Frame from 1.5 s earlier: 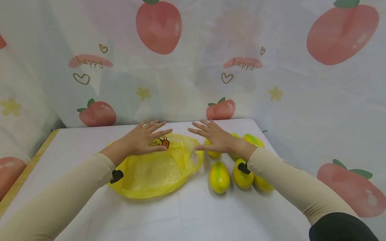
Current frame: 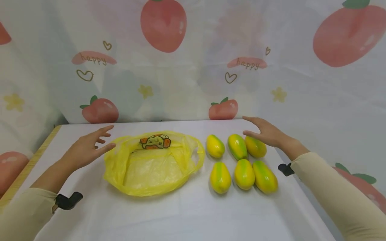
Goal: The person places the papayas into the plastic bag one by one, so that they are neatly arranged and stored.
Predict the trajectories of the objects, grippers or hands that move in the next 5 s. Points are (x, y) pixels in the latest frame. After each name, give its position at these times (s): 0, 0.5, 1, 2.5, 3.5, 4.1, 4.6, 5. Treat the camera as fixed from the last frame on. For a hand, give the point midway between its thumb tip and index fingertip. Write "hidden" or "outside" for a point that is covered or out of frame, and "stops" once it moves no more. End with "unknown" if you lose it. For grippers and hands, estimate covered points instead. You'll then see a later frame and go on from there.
left hand: (122, 135) (116, 143) (115, 146) (117, 150) stops
right hand: (250, 125) (260, 127) (264, 130) (262, 139) stops

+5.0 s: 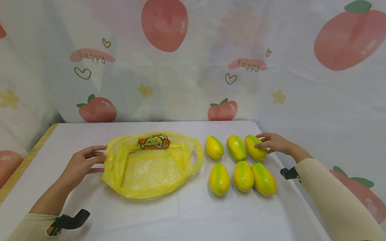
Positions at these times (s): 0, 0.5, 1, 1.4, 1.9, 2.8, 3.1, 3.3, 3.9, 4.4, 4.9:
yellow-green papaya: (256, 147) (257, 146) (259, 144) (258, 144) (255, 143) (244, 145) (242, 145) (240, 144) (233, 146) (227, 148) (218, 151)
right hand: (261, 141) (262, 139) (265, 137) (264, 137) (261, 137) (252, 138) (251, 138) (250, 137) (243, 139) (238, 141) (229, 144)

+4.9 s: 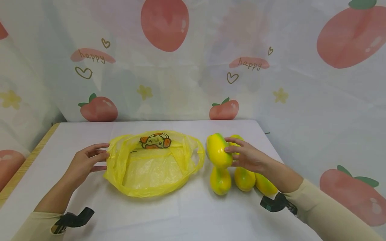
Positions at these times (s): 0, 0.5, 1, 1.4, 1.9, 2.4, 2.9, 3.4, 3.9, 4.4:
yellow-green papaya: (219, 151) (211, 154) (203, 155) (197, 157) (191, 157) (185, 158) (177, 160) (170, 162) (166, 165) (162, 166)
right hand: (230, 144) (222, 146) (215, 147) (209, 150) (202, 149) (195, 149) (187, 152) (181, 154) (176, 156) (172, 157)

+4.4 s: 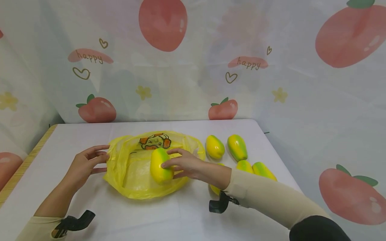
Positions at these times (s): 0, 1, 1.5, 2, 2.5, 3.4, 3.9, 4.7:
yellow-green papaya: (162, 167) (149, 172) (146, 176) (142, 175) (138, 176) stops
right hand: (172, 158) (159, 165) (157, 168) (153, 167) (149, 168) (146, 170) (146, 169) (152, 161)

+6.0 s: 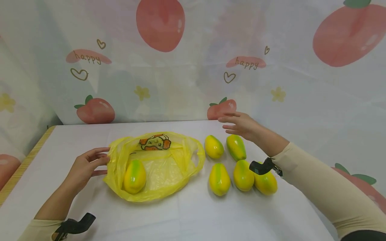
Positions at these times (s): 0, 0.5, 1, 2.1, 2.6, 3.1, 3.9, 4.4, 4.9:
yellow-green papaya: (236, 147) (236, 147) (236, 147) (235, 147) (236, 147) (235, 144) (230, 139) (223, 137) (212, 139)
right hand: (229, 117) (247, 125) (246, 134) (244, 142) (244, 142) (244, 138) (239, 132) (232, 130) (221, 133)

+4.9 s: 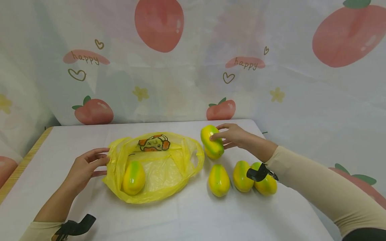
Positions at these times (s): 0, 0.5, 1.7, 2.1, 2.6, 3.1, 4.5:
yellow-green papaya: (212, 140) (202, 145) (179, 146) (173, 147) (167, 147) (161, 148) (149, 151)
right hand: (220, 133) (210, 137) (189, 139) (183, 140) (177, 140) (172, 142) (158, 145)

